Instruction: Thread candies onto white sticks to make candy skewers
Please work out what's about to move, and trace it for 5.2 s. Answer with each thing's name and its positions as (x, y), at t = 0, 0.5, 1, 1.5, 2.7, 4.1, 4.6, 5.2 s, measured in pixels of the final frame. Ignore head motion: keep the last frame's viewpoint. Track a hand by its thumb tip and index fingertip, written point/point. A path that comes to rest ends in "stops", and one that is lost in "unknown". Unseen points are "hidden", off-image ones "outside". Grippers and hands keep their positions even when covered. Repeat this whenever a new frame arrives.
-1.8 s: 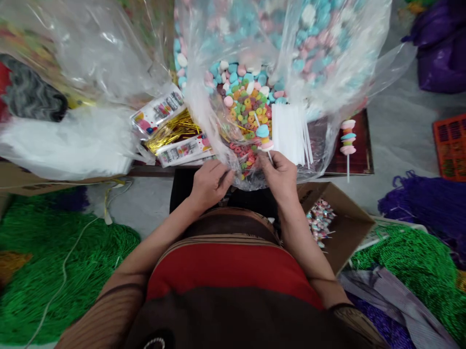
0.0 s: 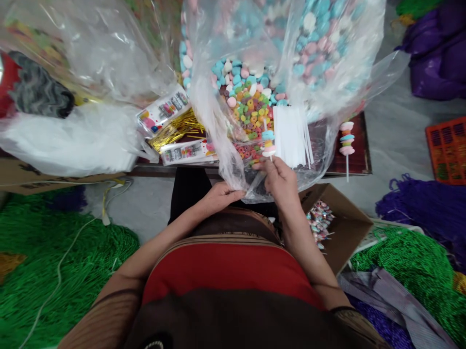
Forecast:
candy skewer with pink and blue marshmallows: (268, 145) (278, 141) (279, 141) (269, 148) (253, 165) (259, 162) (254, 162) (259, 160)
red-orange gummy ring: hidden hidden hidden hidden (243, 142) (245, 138) (243, 143) (254, 146)
left hand: (246, 193)/(242, 199) (245, 180)/(242, 186) (237, 155)/(236, 156) (237, 151)/(237, 155) (248, 137)/(241, 142) (246, 134)/(238, 139) (249, 137)/(239, 142) (257, 134)/(247, 144)
right hand: (263, 157)/(256, 161) (273, 151)/(264, 155) (274, 152)/(265, 156) (265, 161)/(256, 165) (253, 178)/(245, 178) (261, 174)/(252, 178) (255, 175)/(246, 178) (260, 169)/(258, 175)

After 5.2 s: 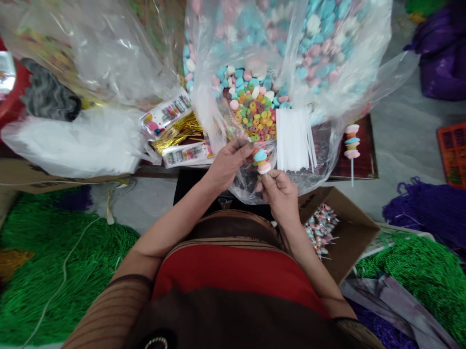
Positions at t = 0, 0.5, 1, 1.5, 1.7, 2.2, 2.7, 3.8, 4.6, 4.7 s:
candy skewer with pink and blue marshmallows: (262, 163) (254, 160) (281, 153) (290, 150) (294, 151) (293, 154) (302, 108) (274, 124) (262, 163) (262, 163)
red-orange gummy ring: (257, 149) (253, 142) (282, 135) (292, 133) (296, 135) (294, 137) (308, 86) (275, 104) (256, 149) (256, 149)
pink marshmallow: hidden hidden hidden hidden hidden hidden (266, 119) (248, 139) (250, 136) (251, 138)
left hand: (260, 137)/(250, 147) (257, 135)/(259, 149) (252, 90)/(255, 92) (251, 85)/(254, 88) (258, 83)/(255, 89) (253, 94)/(250, 94) (258, 119)/(250, 125) (251, 137)/(254, 142) (254, 139)/(257, 133) (253, 143)/(258, 135)
right hand: (262, 172)/(260, 178) (255, 171)/(250, 178) (274, 168)/(269, 176) (280, 166)/(273, 171) (284, 168)/(276, 172) (282, 168)/(274, 174) (278, 130)/(271, 142) (271, 144)/(264, 152) (267, 181)/(258, 183) (268, 181)/(257, 184)

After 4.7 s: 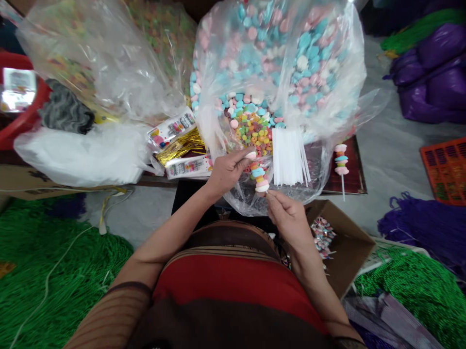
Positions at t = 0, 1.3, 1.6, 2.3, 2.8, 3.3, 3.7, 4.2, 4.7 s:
candy skewer with pink and blue marshmallows: (260, 178) (331, 162) (352, 161) stops
white skewer stick: hidden hidden hidden (304, 153) (308, 160) (258, 171) (259, 178) (291, 173) (283, 194)
red-orange gummy ring: (255, 166) (331, 149) (351, 152) stops
pink marshmallow: (250, 155) (330, 142) (351, 146) (355, 147) stops
left hand: (252, 158)/(256, 151) (246, 156)/(244, 132) (245, 160)/(248, 155) (243, 161)/(245, 159) (244, 160)/(248, 157) (253, 159)/(259, 158) (253, 163)/(257, 147) (252, 167)/(244, 172) (266, 183)/(265, 187)
right hand: (266, 194)/(255, 197) (331, 178)/(320, 183) (351, 173)/(339, 179) (306, 159)/(302, 158) (313, 162)/(307, 164) (266, 181)/(265, 188) (262, 184)/(263, 194) (305, 173)/(298, 170) (292, 169)/(283, 174)

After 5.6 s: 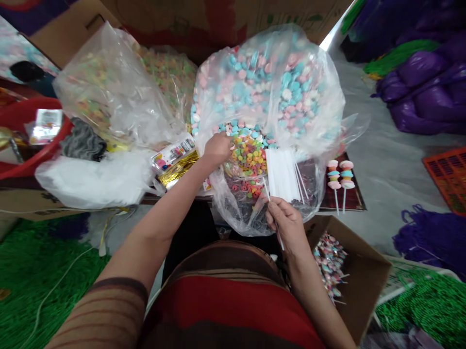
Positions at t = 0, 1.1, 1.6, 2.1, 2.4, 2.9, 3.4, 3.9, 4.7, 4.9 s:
white skewer stick: (273, 211) (273, 215) (277, 218) (282, 223) (268, 209) (262, 201) (266, 203) (262, 206) (279, 198) (279, 199)
pink and blue marshmallow: hidden hidden hidden hidden (251, 166) (250, 175) (256, 183) (255, 179) (278, 195) (279, 196)
left hand: (228, 143)/(231, 144) (243, 129)/(246, 130) (242, 132)/(244, 129) (237, 126)/(240, 124) (252, 168)/(252, 163) (253, 177)/(251, 170) (258, 188)/(260, 180) (256, 184)/(260, 175) (233, 187)/(234, 186) (235, 190)/(233, 191)
right hand: (267, 200)/(262, 202) (268, 200)/(263, 203) (272, 203)/(266, 204) (277, 205)/(269, 201) (263, 205)/(260, 189) (260, 205)/(253, 190) (263, 205)/(256, 194) (260, 205)/(253, 207) (277, 203)/(272, 207) (278, 204)/(272, 207)

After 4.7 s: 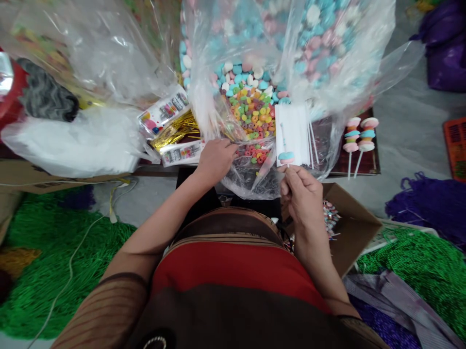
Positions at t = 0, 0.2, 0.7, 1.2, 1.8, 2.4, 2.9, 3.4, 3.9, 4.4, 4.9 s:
white skewer stick: (287, 162) (287, 162) (287, 163) (276, 168) (266, 171) (265, 170) (281, 165) (276, 166) (275, 166) (275, 168) (261, 173)
pink and blue marshmallow: (286, 158) (286, 159) (286, 159) (275, 163) (265, 168) (265, 168) (280, 164) (276, 165) (275, 165) (275, 167) (260, 170)
red gummy ring: hidden hidden hidden (249, 144) (251, 138) (260, 153) (280, 157) (275, 158) (274, 158) (275, 160) (259, 164)
left hand: (235, 153)/(235, 153) (236, 157)/(234, 158) (243, 149)/(246, 151) (252, 137)/(246, 140) (253, 137)/(245, 139) (257, 152)/(257, 150) (239, 125)/(244, 126) (231, 134)/(230, 140) (228, 148)/(227, 155) (228, 132)/(229, 134) (244, 134)/(239, 135)
right hand: (284, 167)/(278, 172) (285, 168)/(278, 172) (286, 167)/(278, 173) (276, 171)/(266, 176) (266, 177)/(259, 182) (265, 176)/(258, 181) (279, 172)/(271, 176) (275, 171)/(267, 177) (274, 172)/(266, 178) (274, 174)/(267, 178) (261, 177)/(254, 183)

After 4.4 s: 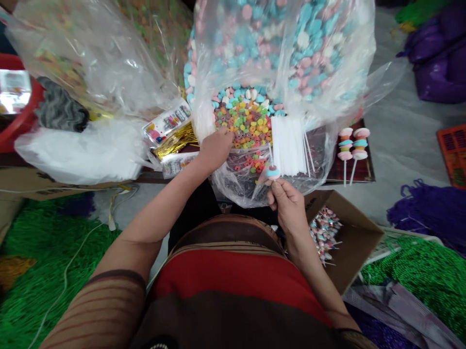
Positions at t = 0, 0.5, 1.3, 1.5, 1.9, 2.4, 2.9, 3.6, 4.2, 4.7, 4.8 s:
white skewer stick: (274, 175) (260, 180) (261, 178) (265, 172) (270, 168) (274, 170) (276, 170) (274, 170) (276, 129) (280, 136) (274, 139)
pink and blue marshmallow: (274, 174) (259, 178) (260, 176) (264, 170) (270, 167) (274, 170) (276, 170) (274, 170) (276, 129) (280, 135) (273, 138)
red gummy ring: (273, 168) (258, 172) (259, 171) (263, 165) (270, 162) (274, 165) (276, 165) (274, 164) (277, 123) (281, 127) (273, 132)
orange gummy ring: hidden (245, 141) (250, 151) (262, 161) (269, 159) (274, 161) (276, 161) (274, 160) (277, 118) (281, 122) (272, 127)
blue and white marshmallow: hidden hidden hidden hidden hidden hidden hidden hidden (257, 132) (254, 145) (256, 149)
left hand: (228, 141)/(230, 142) (244, 143)/(238, 144) (250, 153)/(249, 150) (257, 163)/(263, 162) (232, 104)/(234, 109) (227, 100)/(229, 100) (241, 90)/(247, 86) (250, 102)/(254, 100) (254, 135)/(248, 132) (250, 149)/(249, 145) (253, 152)/(250, 150)
right hand: (272, 181)/(266, 186) (260, 184)/(253, 190) (261, 183)/(255, 189) (263, 176)/(256, 183) (269, 173)/(262, 181) (274, 175)/(265, 182) (276, 175)/(267, 182) (274, 175)/(265, 183) (268, 136)/(263, 140) (266, 146)/(265, 146) (263, 150)/(262, 148)

